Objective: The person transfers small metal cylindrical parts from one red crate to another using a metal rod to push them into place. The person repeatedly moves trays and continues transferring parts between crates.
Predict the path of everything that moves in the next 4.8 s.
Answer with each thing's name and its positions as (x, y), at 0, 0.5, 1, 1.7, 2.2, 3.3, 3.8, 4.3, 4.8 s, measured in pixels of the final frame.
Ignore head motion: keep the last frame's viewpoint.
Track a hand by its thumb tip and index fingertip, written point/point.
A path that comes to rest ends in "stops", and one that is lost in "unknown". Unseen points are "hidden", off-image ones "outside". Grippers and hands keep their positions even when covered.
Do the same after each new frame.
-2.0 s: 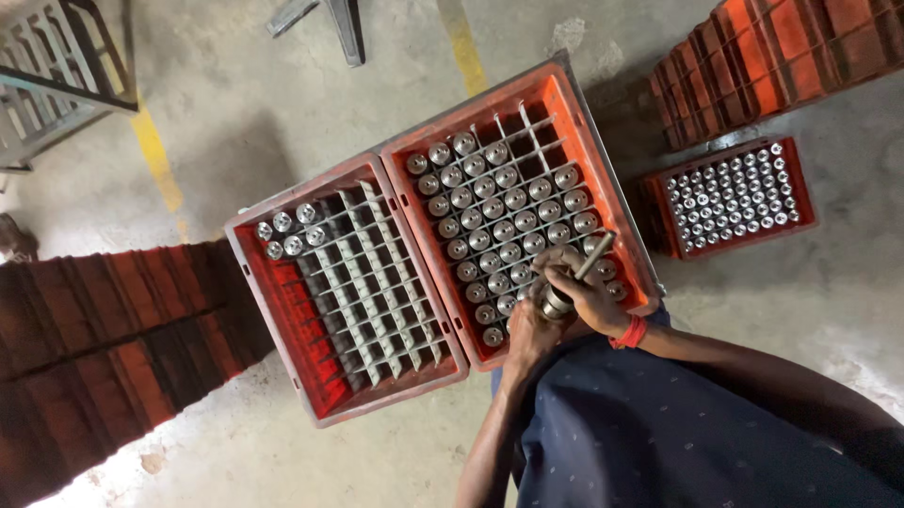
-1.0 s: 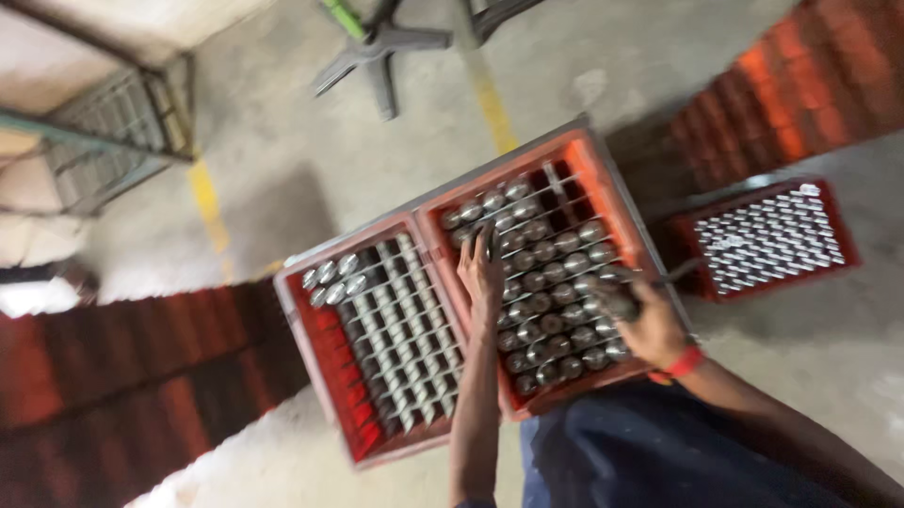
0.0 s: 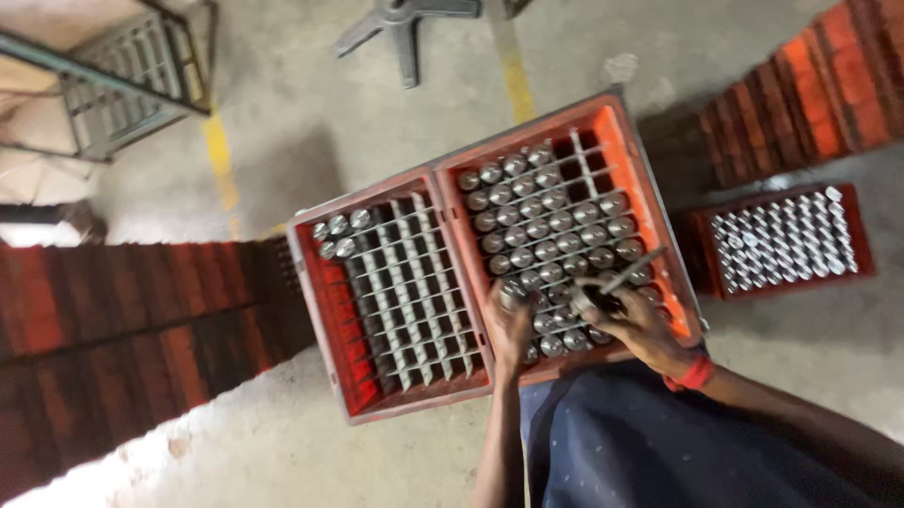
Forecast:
metal gauge tool with rod handle: (607, 288) (608, 317) (657, 258) (691, 272) (667, 293) (690, 246) (676, 271) (676, 274) (646, 281)
small metal cylinder: (514, 292) (570, 338) (561, 203) (570, 185) (570, 185) (570, 185) (568, 185) (580, 189) (580, 189)
small metal cylinder: (345, 247) (345, 247) (345, 247) (345, 247) (361, 304) (571, 250) (605, 181) stops
left hand: (530, 293)/(524, 283) (594, 355)/(587, 331) (561, 221)/(551, 185) (365, 249)/(343, 246) (362, 290)/(353, 289) (587, 259)/(566, 228) (552, 202)/(535, 172) (460, 238)/(449, 234) (378, 218)/(354, 218)
right hand: (591, 319)/(582, 285) (601, 348)/(584, 304) (632, 275)/(632, 253) (690, 288)/(684, 275) (655, 312)/(651, 300) (674, 262)/(683, 258) (659, 282)/(661, 274) (670, 292)/(673, 278) (635, 302)/(632, 289)

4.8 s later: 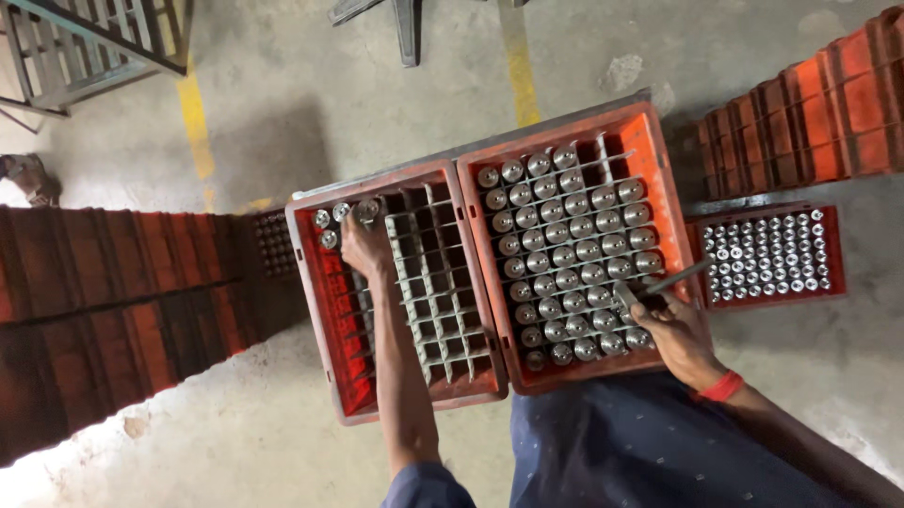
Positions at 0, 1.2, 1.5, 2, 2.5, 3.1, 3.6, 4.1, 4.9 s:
metal gauge tool with rod handle: (650, 291) (668, 281) (662, 278) (670, 294) (650, 305) (623, 319) (689, 254) (673, 290) (624, 299)
small metal cylinder: (367, 210) (569, 287) (589, 175) (597, 173) stops
small metal cylinder: (329, 238) (329, 238) (329, 238) (330, 239) (343, 293) (587, 339) (582, 200) (597, 148) (597, 148)
small metal cylinder: (342, 212) (342, 212) (342, 212) (342, 212) (342, 212) (342, 212) (342, 212) (342, 212) (432, 295)
left hand: (379, 206)/(353, 204) (582, 301)/(554, 266) (561, 205)/(594, 168) (358, 246)/(325, 234) (351, 300)/(327, 287) (597, 344)/(583, 325) (573, 218)/(552, 180) (442, 220)/(429, 215) (453, 290)/(451, 296)
right hand: (638, 311)/(634, 297) (657, 297)/(659, 288) (648, 292)/(648, 283) (654, 308)/(654, 299) (636, 323)/(632, 314) (613, 346)/(605, 307) (670, 267)/(670, 257) (662, 308)/(662, 295) (612, 325)/(608, 306)

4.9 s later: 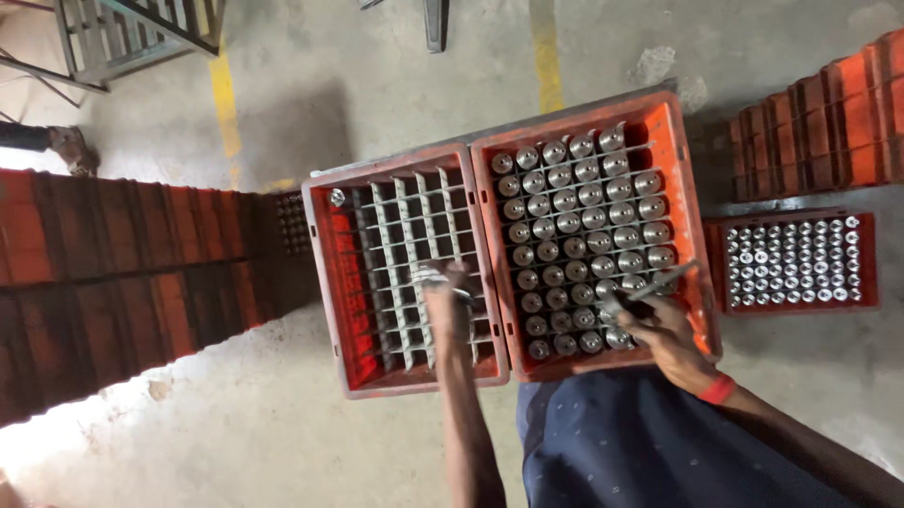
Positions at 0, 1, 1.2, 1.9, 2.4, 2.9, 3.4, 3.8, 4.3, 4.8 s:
metal gauge tool with rod handle: (636, 295) (701, 263) (680, 273) (681, 299) (623, 260) (596, 290) (699, 241) (694, 277) (702, 293) (675, 314)
small metal cylinder: (441, 279) (604, 195) (627, 166) (637, 172) (637, 172) (637, 172) (637, 172) (637, 172) (637, 172) hidden
small metal cylinder: (338, 198) (338, 198) (338, 198) (336, 201) (475, 261) (569, 314) (575, 192) (640, 134) (640, 134) hidden
left hand: (462, 276)/(461, 282) (603, 211)/(588, 171) (625, 186)/(641, 157) (345, 192)/(324, 190) (510, 257)/(501, 248) (591, 315)/(575, 293) (582, 203)/(560, 168) (621, 182)/(605, 153) (563, 278)/(559, 268) (557, 314)/(555, 293)
right hand: (621, 320)/(618, 301) (680, 278)/(681, 254) (661, 290)/(667, 269) (664, 320)/(663, 299) (603, 259)/(599, 241) (575, 305)/(571, 277) (672, 259)/(673, 250) (682, 285)/(681, 262) (680, 280)/(677, 279) (605, 263)/(598, 264)

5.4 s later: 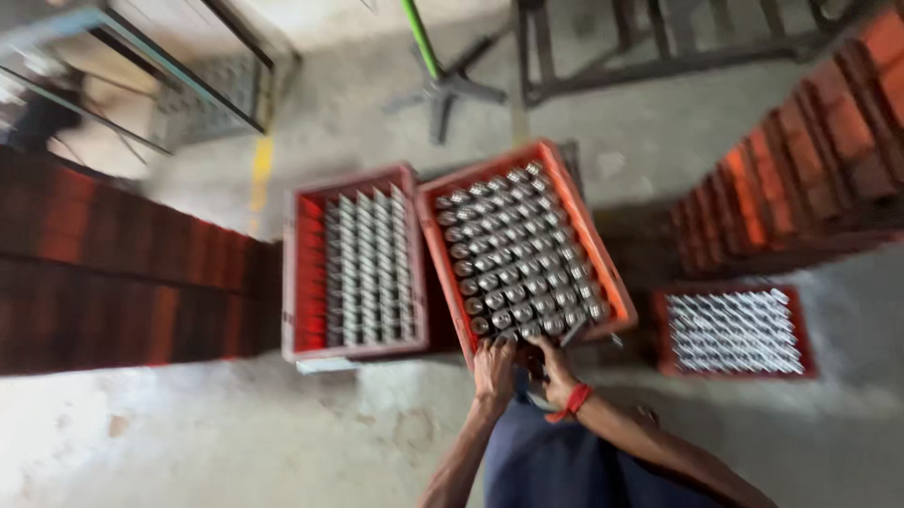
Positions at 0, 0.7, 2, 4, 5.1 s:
metal gauge tool with rod handle: (558, 344) (685, 284) hidden (624, 370) (603, 279)
red crate with grid dividers: (356, 265) (356, 265) (356, 265) (356, 265) (490, 242)
red crate of metal cylinders: (523, 257) (592, 304) (778, 342) (722, 321) (722, 321)
left hand: (512, 362)/(514, 345) (478, 322)/(472, 333) (704, 353)/(693, 361) unknown
right hand: (526, 322)/(522, 333) (673, 305)/(712, 313) (885, 383)/(886, 384) (591, 340)/(584, 356) (580, 280)/(598, 272)

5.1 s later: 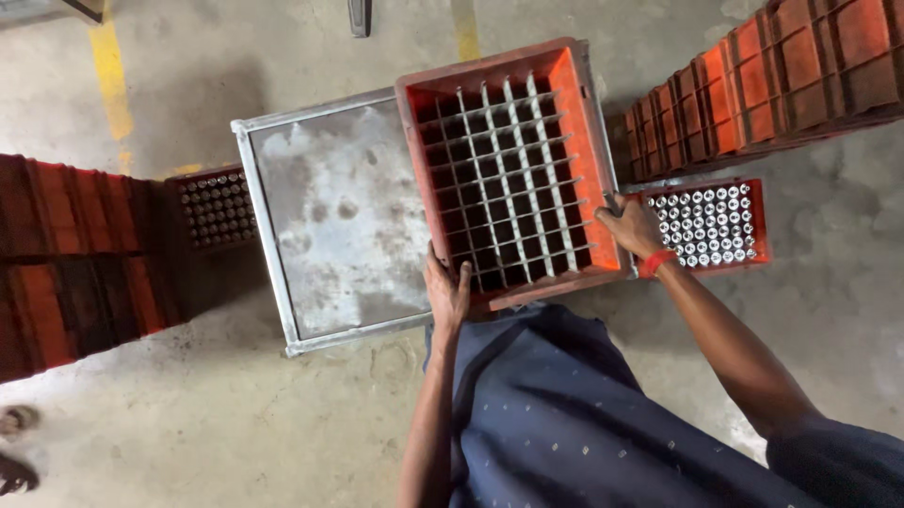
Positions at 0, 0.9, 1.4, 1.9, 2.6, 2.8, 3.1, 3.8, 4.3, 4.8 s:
metal gauge tool with rod handle: (612, 205) (466, 328) (381, 333) (275, 319) (279, 276) (270, 276) (307, 255) (314, 216) (311, 316) (326, 340)
red crate with grid dividers: (508, 181) (522, 200) stops
red crate of metal cylinders: (216, 209) (216, 209) (216, 209) (216, 209) (216, 209) (216, 209) (216, 209) (253, 218) (268, 269) (276, 279)
left hand: (464, 263)/(427, 240) (412, 434)/(413, 443) (280, 450)/(284, 451) (225, 379)/(227, 376) (181, 440)/(191, 441) (179, 371)/(190, 373) (233, 332)/(243, 334) (277, 347)/(284, 349) (227, 302)/(222, 299) (249, 238)/(248, 244)
right hand: (590, 209)/(602, 197) (445, 330)/(439, 339) (347, 343)/(358, 346) (253, 334)/(278, 343) (257, 268)/(268, 296) (246, 265)/(259, 287) (295, 245)/(298, 261) (299, 228)/(318, 226) (295, 314)/(302, 316) (298, 325)/(311, 326)

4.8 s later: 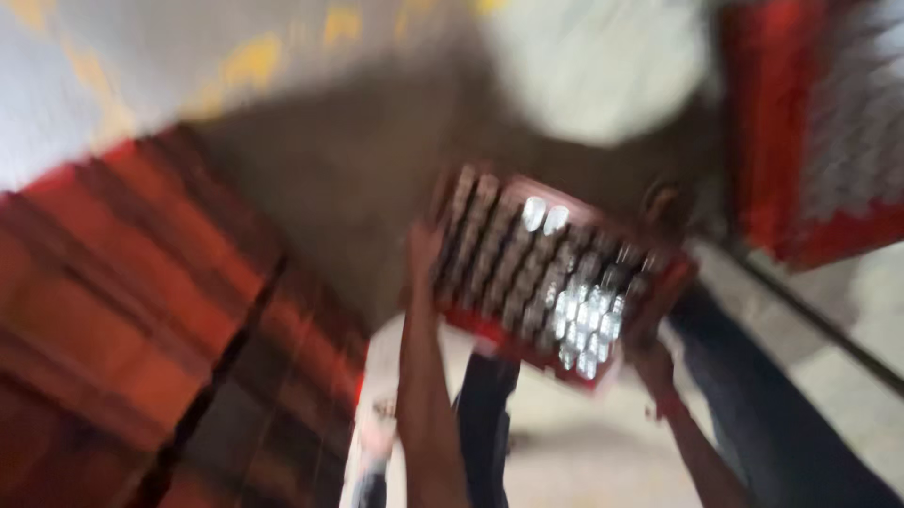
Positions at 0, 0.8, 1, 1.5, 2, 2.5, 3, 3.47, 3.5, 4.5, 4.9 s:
metal gauge tool with rod handle: (741, 395) outside outside outside outside outside outside hidden hidden hidden hidden
red crate of metal cylinders: (554, 275) outside outside hidden hidden hidden hidden hidden hidden outside outside
left hand: (460, 198)/(441, 201) outside outside unknown
right hand: (606, 337)/(622, 329) outside outside outside outside outside outside unknown

